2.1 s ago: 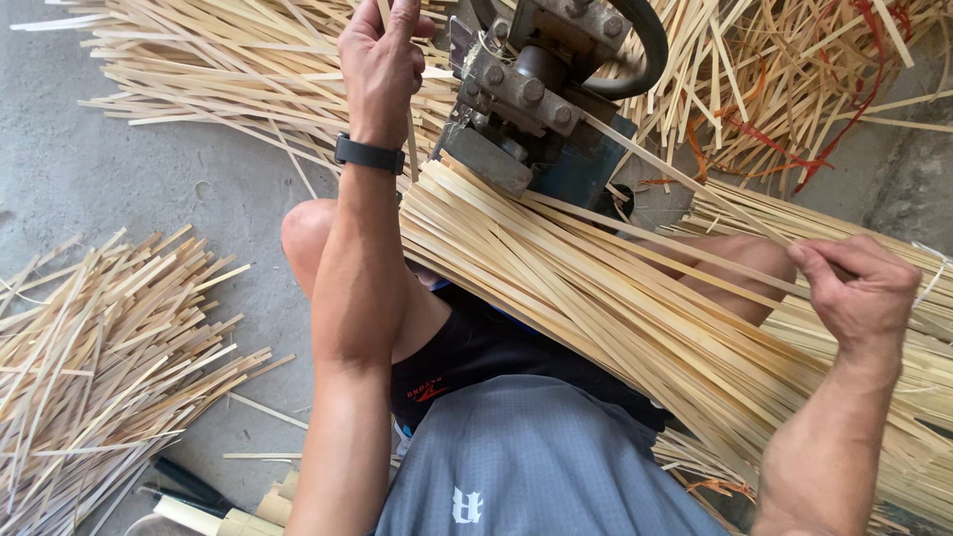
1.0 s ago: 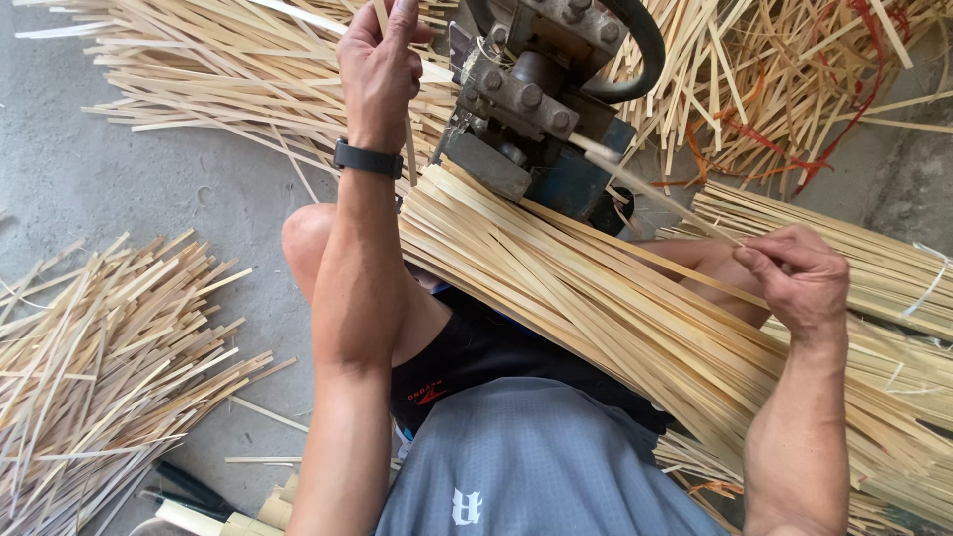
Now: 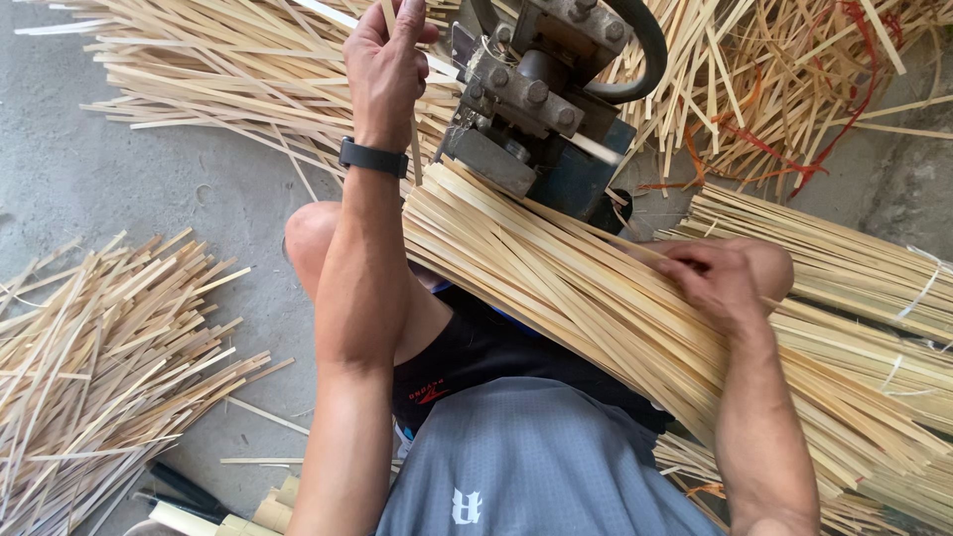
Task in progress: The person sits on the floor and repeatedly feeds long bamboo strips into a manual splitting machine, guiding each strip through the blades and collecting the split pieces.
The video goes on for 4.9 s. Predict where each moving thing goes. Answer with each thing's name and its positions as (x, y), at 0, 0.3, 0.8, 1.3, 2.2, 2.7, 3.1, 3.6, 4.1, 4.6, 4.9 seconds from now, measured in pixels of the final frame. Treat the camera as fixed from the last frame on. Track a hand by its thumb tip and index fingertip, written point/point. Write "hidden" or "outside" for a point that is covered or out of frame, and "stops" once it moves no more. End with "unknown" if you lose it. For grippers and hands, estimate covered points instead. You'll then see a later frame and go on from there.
long thin bamboo strip: (685, 268) (744, 231) hidden hidden hidden hidden hidden hidden hidden hidden hidden
long thin bamboo strip: hidden hidden hidden hidden hidden hidden (668, 272) (704, 287) hidden hidden hidden
left hand: outside/(421, 21) (405, 1)/(415, 20) (395, 3)/(407, 3) outside/(408, 20) (407, 3)/(416, 23) (408, 4)/(418, 9) outside/(418, 22) (411, 1)/(417, 22) (412, 3)/(420, 18) outside/(417, 25) outside/(427, 23)
right hand: (662, 264)/(662, 256) (769, 255)/(780, 246) (749, 239)/(767, 232) (649, 260)/(656, 243) (773, 247)/(783, 242) (714, 228)/(722, 229) (657, 268)/(655, 264) (714, 288)/(718, 281) (777, 249)/(781, 250) (690, 225)/(697, 227) (680, 259)/(679, 250)

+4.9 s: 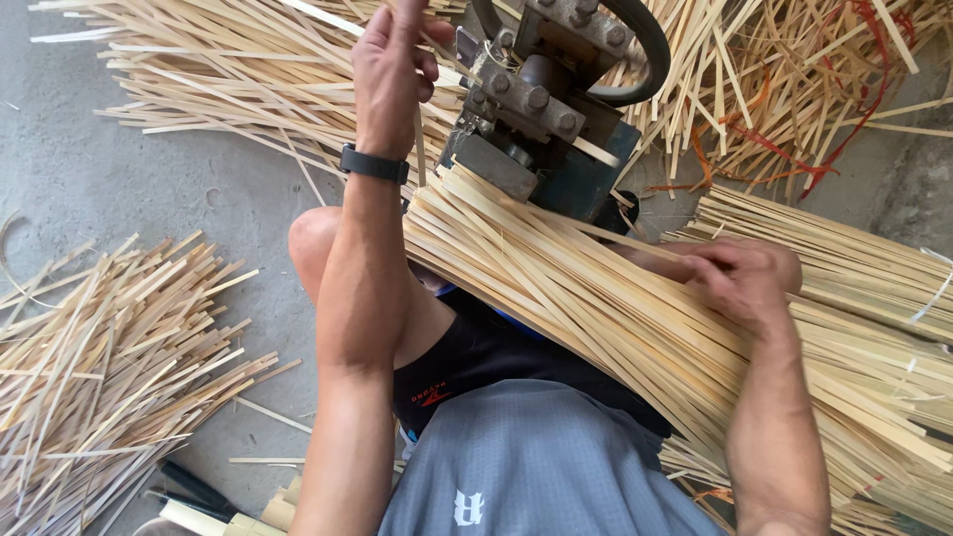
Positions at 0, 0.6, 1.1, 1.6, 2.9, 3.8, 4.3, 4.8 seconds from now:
short flat bamboo stick: (411, 89) (344, 72) (354, 79) (368, 82) (381, 86) (383, 87) stops
long thin bamboo strip: (685, 261) (732, 231) hidden hidden hidden hidden hidden hidden
long thin bamboo strip: hidden hidden (656, 278) (730, 251) hidden hidden hidden hidden
long thin bamboo strip: hidden hidden hidden hidden hidden (666, 250) (734, 232) hidden
left hand: outside/(429, 27) outside outside/(328, 6) outside/(350, 13) outside/(372, 19) outside/(377, 20) outside/(379, 17) outside/(391, 26)
right hand: (686, 259)/(685, 250) (652, 204)/(659, 188) (626, 273)/(633, 266) (748, 256)/(748, 253) (774, 262)/(770, 265) (661, 249)/(663, 246) (611, 196)/(616, 173) (620, 251)/(615, 250)

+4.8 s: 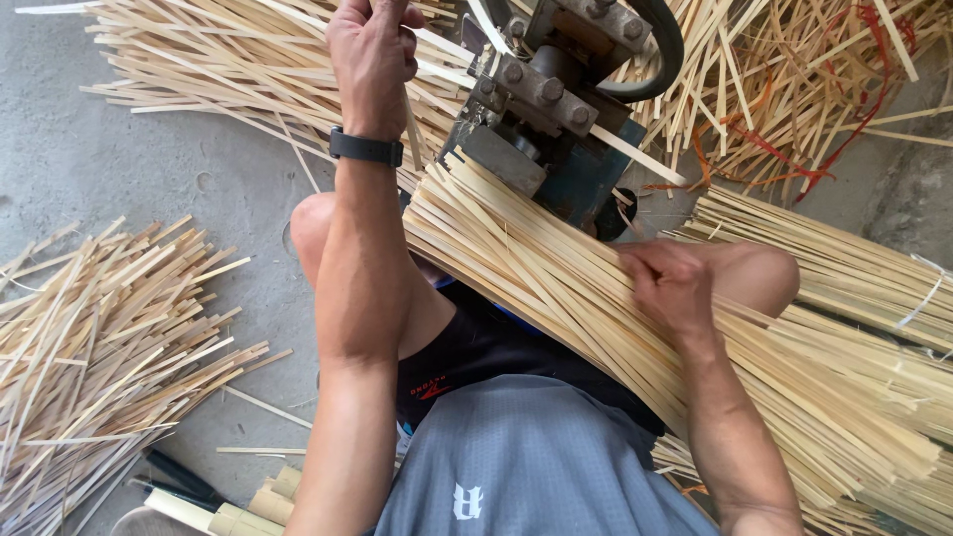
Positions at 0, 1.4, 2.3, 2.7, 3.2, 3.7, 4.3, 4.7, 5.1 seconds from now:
long thin bamboo strip: hidden hidden hidden hidden (680, 267) (732, 260) hidden hidden hidden
long thin bamboo strip: hidden hidden hidden hidden hidden hidden hidden (665, 274) (745, 248)
right hand: (624, 252)/(620, 251) (653, 191)/(661, 178) (753, 214)/(761, 230) (603, 249)/(615, 223) (650, 260)/(651, 251) (753, 266)/(757, 256) (676, 211)/(688, 194) (646, 260)/(650, 248) (775, 251)/(776, 255)

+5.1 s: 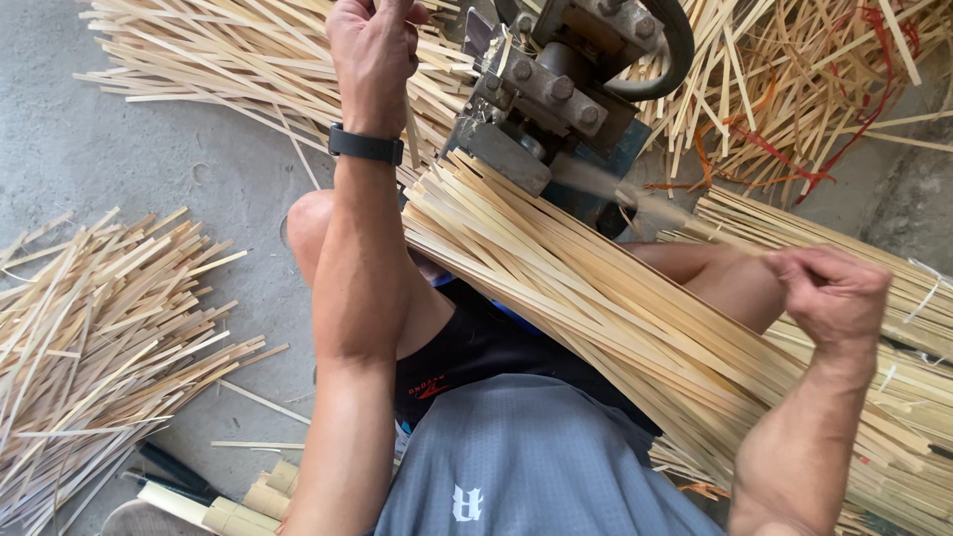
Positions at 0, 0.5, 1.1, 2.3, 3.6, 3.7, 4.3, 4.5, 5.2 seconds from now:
long thin bamboo strip: hidden hidden hidden hidden hidden hidden (664, 265) (726, 247) hidden
right hand: (774, 251)/(775, 254) (655, 204)/(667, 191) (759, 240)/(760, 249) (673, 260)/(670, 253) (659, 186)/(668, 177) (653, 192)/(662, 178) (634, 255)/(637, 248) (737, 252)/(741, 253) (623, 256)/(625, 247)

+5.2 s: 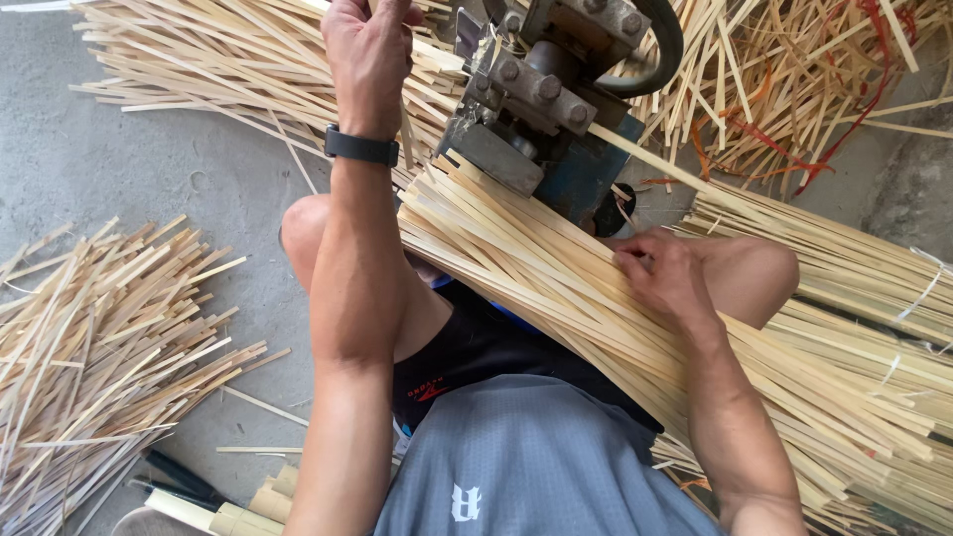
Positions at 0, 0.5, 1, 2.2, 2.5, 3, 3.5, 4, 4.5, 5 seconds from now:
long thin bamboo strip: hidden (691, 256) (719, 229) hidden hidden hidden hidden hidden hidden hidden
long thin bamboo strip: hidden hidden hidden (747, 256) (729, 225) hidden hidden hidden hidden hidden
long thin bamboo strip: hidden hidden hidden hidden hidden (671, 259) (691, 203) hidden hidden hidden
long thin bamboo strip: hidden hidden hidden hidden hidden hidden hidden hidden (654, 272) (753, 230)
right hand: (619, 254)/(621, 244) (693, 255)/(696, 250) (615, 208)/(625, 195) (747, 259)/(753, 253) (650, 190)/(653, 176) (659, 249)/(655, 249) (628, 168)/(629, 160) (702, 186)/(729, 181) (622, 261)/(629, 239) (746, 233)/(753, 230)

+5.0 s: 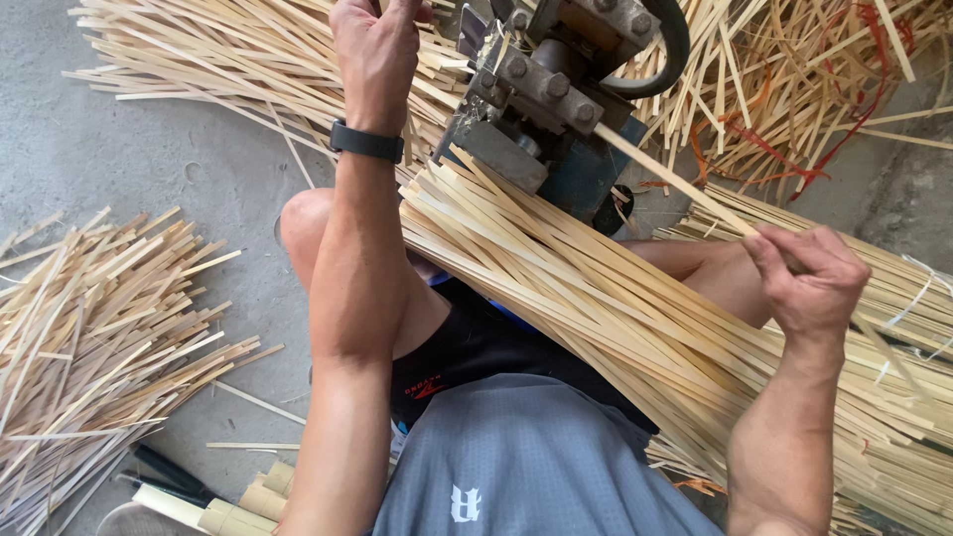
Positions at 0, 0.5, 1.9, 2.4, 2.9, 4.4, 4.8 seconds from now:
long thin bamboo strip: hidden hidden (653, 265) (680, 259) hidden hidden hidden
left hand: outside/(424, 15) outside/(425, 14) outside/(433, 20) outside/(433, 2) outside outside outside/(418, 17)
right hand: (745, 236)/(752, 233) (607, 247)/(613, 229) (636, 260)/(642, 239) (679, 255)/(681, 250) (649, 181)/(653, 177) (703, 208)/(707, 211) (686, 226)/(704, 211)

